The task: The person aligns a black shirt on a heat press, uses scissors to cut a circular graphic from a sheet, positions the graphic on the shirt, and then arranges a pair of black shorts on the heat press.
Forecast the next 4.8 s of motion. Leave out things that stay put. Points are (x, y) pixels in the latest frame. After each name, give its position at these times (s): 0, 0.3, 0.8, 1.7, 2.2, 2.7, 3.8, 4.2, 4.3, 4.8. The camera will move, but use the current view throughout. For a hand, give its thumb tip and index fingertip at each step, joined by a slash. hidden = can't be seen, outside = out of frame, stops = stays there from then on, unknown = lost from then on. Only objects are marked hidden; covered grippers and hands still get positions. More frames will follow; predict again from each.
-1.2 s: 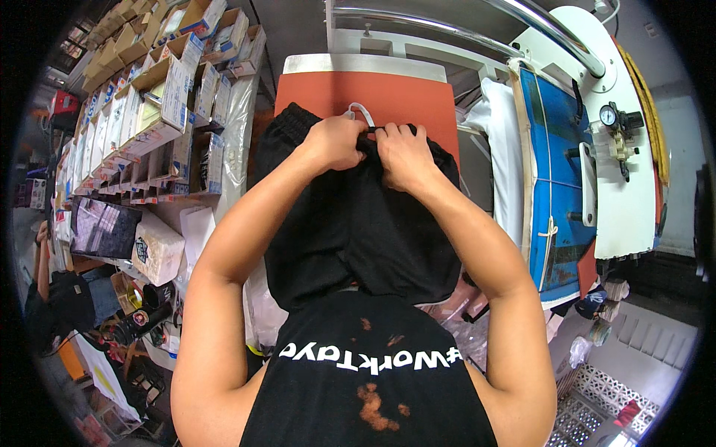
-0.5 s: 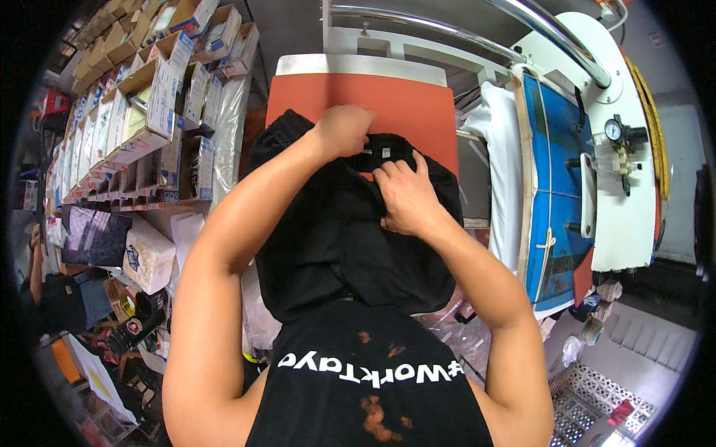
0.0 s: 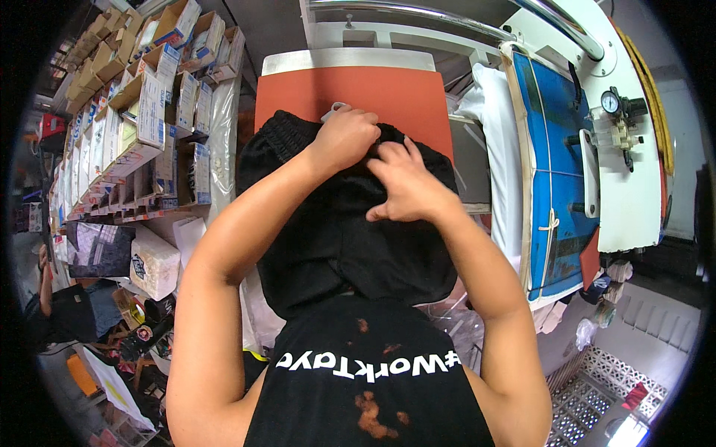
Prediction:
black shorts with white drawstring: (352, 223) (351, 219) (350, 220) (350, 196) (347, 214) (349, 221) (350, 217) (347, 218) (345, 217) (351, 215)
left hand: (372, 140)/(369, 139) (372, 135)/(376, 134) (371, 145)/(375, 141) (255, 295)/(247, 296) (293, 200)/(284, 186) (344, 199)/(342, 174) (342, 151)/(334, 135) (347, 172)/(347, 152) (341, 189)/(340, 158) (348, 202)/(346, 154)
right hand: (376, 207)/(375, 163) (393, 147)/(390, 142) (390, 139)/(388, 138) (406, 122)/(402, 121) (380, 159)/(385, 136) (381, 205)/(379, 172) (378, 155)/(375, 142) (353, 189)/(366, 151) (356, 193)/(374, 147) (371, 205)/(394, 169)

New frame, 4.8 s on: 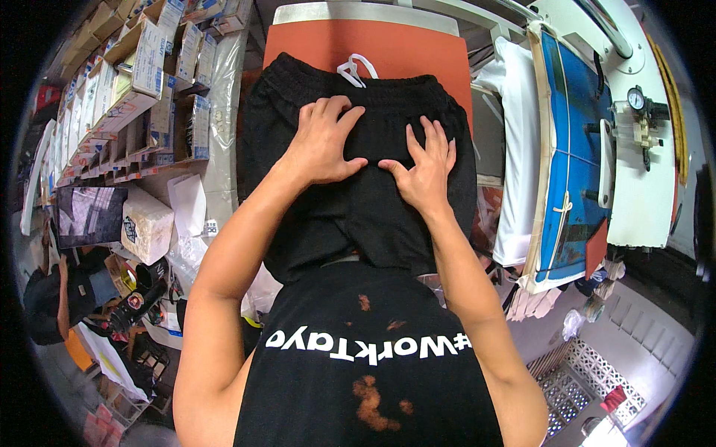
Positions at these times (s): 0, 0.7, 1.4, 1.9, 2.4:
black shorts with white drawstring: (360, 173) (360, 176) (357, 176) (361, 170) (406, 215)
left hand: (359, 160)/(361, 108) (366, 157)/(370, 108) (367, 158)/(357, 103) (364, 151)/(343, 94) (433, 287)/(445, 285)
right hand: (382, 164)/(409, 129) (422, 159)/(425, 154) (384, 154)/(410, 116) (454, 143)/(468, 121) (684, 211)/(685, 203)

